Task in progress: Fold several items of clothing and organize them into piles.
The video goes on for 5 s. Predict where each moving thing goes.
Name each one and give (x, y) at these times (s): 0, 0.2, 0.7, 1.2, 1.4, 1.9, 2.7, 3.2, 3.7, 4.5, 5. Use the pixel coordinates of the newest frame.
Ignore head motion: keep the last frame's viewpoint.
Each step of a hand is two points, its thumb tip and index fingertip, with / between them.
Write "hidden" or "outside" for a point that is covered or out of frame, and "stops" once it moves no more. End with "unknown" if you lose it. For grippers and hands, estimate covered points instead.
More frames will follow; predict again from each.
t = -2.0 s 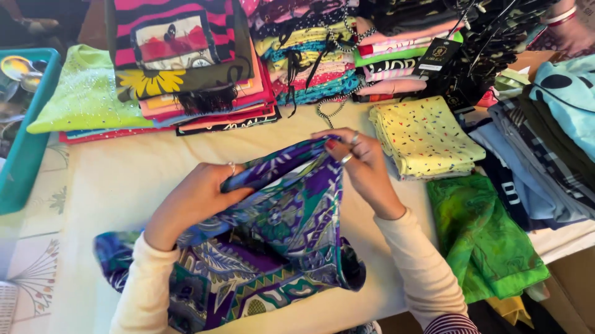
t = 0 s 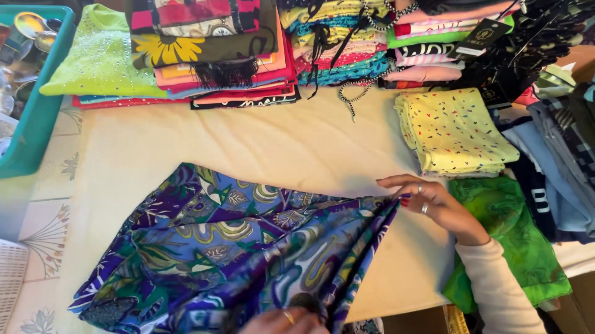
purple and green patterned shorts: (237, 250) (265, 207) (215, 143) (267, 193) (276, 202) (286, 222) (296, 211) (295, 208) (295, 203) (288, 205) (287, 207)
left hand: (308, 319)/(304, 320) (250, 233)/(239, 218) (314, 254)/(313, 229) (373, 282)/(376, 257) (398, 286)/(395, 269) (382, 251)/(388, 224) (241, 153)/(242, 144) (266, 171)/(266, 158) (241, 153)/(240, 133) (212, 151)/(210, 141) (185, 153)/(195, 127)
right hand: (404, 204)/(394, 203) (386, 161)/(379, 163) (354, 110)/(345, 109) (401, 152)/(395, 153) (397, 168)/(395, 154) (397, 165)/(393, 156) (394, 157)/(396, 151) (395, 156)/(400, 148) (391, 159)/(389, 150) (398, 156)/(398, 150) (409, 177)/(404, 162)

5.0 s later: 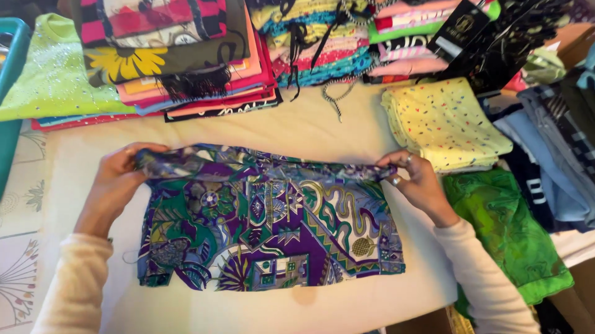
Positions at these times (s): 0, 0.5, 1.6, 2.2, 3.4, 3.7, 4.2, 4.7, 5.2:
purple and green patterned shorts: (270, 221) (266, 169) (261, 245) (259, 204) (256, 204) (254, 201) (257, 196) (243, 196) (247, 205)
left hand: (160, 176)/(167, 148) (136, 148)/(134, 106) (132, 329)/(165, 313) (146, 217)/(139, 213) (159, 218)/(157, 196) (156, 217)/(156, 205) (195, 186)/(189, 153) (328, 193)/(311, 142) (326, 215)/(331, 210)
right hand: (389, 178)/(383, 163) (401, 113)/(399, 95) (413, 242)/(397, 233) (358, 154)/(358, 149) (342, 164)/(342, 142) (346, 158)/(347, 149) (347, 152)/(346, 143) (348, 160)/(339, 152) (346, 165)/(341, 153)

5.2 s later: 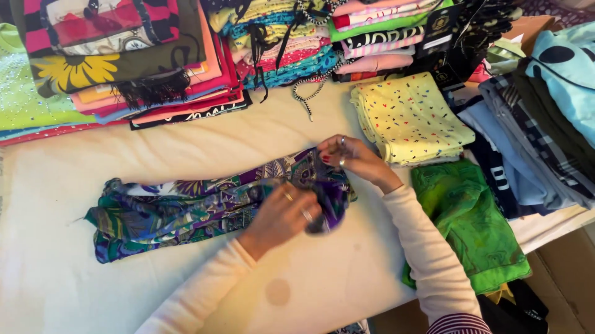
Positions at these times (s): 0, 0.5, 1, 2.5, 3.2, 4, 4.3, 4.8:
purple and green patterned shorts: (228, 206) (234, 200) (202, 87) (293, 217) (271, 225) (300, 250) (281, 206) (269, 140)
left hand: (308, 212)/(312, 206) (311, 217)/(322, 201) (196, 62)/(198, 80) (213, 171)/(222, 158) (269, 179)/(261, 164) (250, 224)/(241, 204) (215, 148)/(204, 144) (200, 184)/(193, 156)
right hand: (327, 160)/(322, 148) (331, 148)/(336, 142) (342, 45)/(327, 32) (397, 146)/(388, 138) (288, 179)/(281, 160) (356, 199)/(340, 161) (348, 125)/(335, 98) (363, 141)/(360, 126)

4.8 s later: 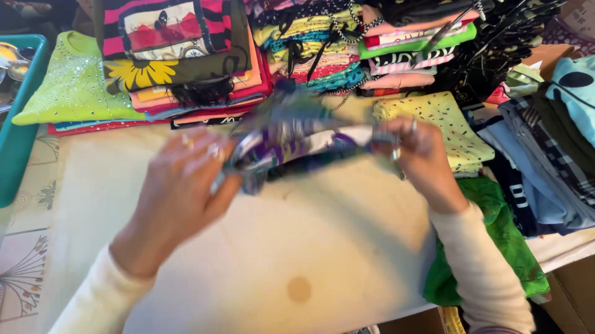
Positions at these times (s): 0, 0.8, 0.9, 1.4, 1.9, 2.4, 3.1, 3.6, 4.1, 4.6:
purple and green patterned shorts: (297, 139) (270, 203) (271, 194) (278, 197) (279, 193) (281, 192) (278, 215) (278, 221) (280, 224) (272, 219)
left hand: (237, 172)/(234, 147) (232, 146)/(224, 150) (230, 145)/(222, 141) (245, 217)/(255, 202) (304, 234)/(302, 227) (326, 281)/(325, 236) (288, 261)/(293, 240) (234, 217)/(223, 213) (232, 229)/(220, 222) (299, 245)/(300, 205)
right hand: (381, 147)/(379, 133) (323, 145)/(319, 139) (321, 140)/(318, 133) (318, 140)/(318, 134) (316, 142)/(316, 136) (308, 144)/(310, 136) (331, 248)/(326, 239) (332, 244)/(328, 233) (335, 248)/(321, 229) (325, 256)/(321, 238)

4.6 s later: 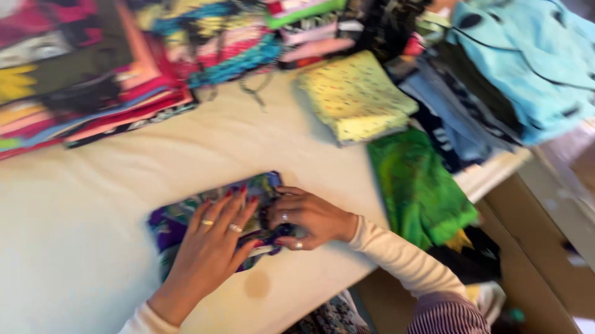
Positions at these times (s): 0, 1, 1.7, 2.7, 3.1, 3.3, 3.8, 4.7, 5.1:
purple and green patterned shorts: (218, 223) (213, 219) (229, 226) (402, 158) (406, 157) (414, 156) (413, 172) (412, 172) (408, 177)
green mottled shorts: (423, 190) (415, 178) (421, 172) (440, 186) stops
left hand: (255, 243)/(246, 201) (261, 243)/(261, 202) (230, 205)/(223, 179) (403, 141)/(413, 134) (382, 140)/(404, 138) (397, 144)/(396, 142) (392, 144)/(366, 133) (421, 167)/(423, 141) (419, 162)/(410, 135)
right hand: (285, 246)/(277, 229) (436, 170)/(444, 154) (415, 187)/(421, 162) (401, 198)/(405, 180) (433, 198)/(443, 158) (402, 204)/(448, 158) (450, 191)/(462, 172) (424, 198)/(445, 166) (411, 214)/(419, 180)

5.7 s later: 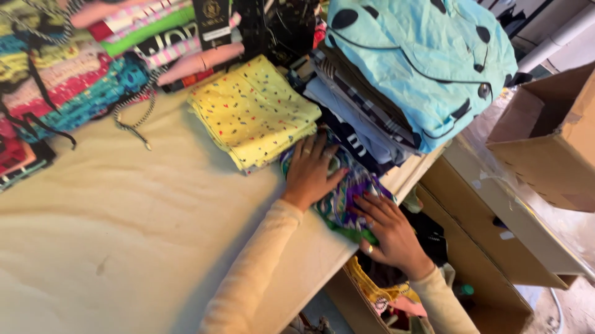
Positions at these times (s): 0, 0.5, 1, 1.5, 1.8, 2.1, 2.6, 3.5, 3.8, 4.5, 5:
purple and green patterned shorts: (340, 188) (333, 188) (333, 185) (342, 191) (349, 194) (359, 175) (341, 169) (338, 167) (333, 174) (343, 179) (327, 165)
green mottled shorts: (349, 234) (349, 234) (349, 234) (364, 263) (363, 253) (362, 244) (361, 226) (357, 210) stops
yellow speckled folded garment: (254, 111) (259, 112) (252, 101) stops
left hand: (342, 170)/(333, 145) (226, 107)/(224, 109) (230, 104)/(198, 93) (324, 170)/(323, 167) (321, 168)/(323, 166) (325, 151)/(326, 144) (314, 160)/(295, 153) (333, 169)/(335, 153) (329, 148)/(327, 133) (329, 129)/(323, 120) (277, 240)/(279, 211)
right hand: (360, 237)/(353, 207) (343, 207)/(342, 174) (325, 205)/(326, 171) (331, 210)/(334, 176) (336, 256)/(343, 209) (353, 235)/(354, 193) (357, 197)/(357, 168) (340, 193)/(349, 155) (339, 197)/(348, 155) (354, 202)/(365, 168) (431, 200)/(435, 188)

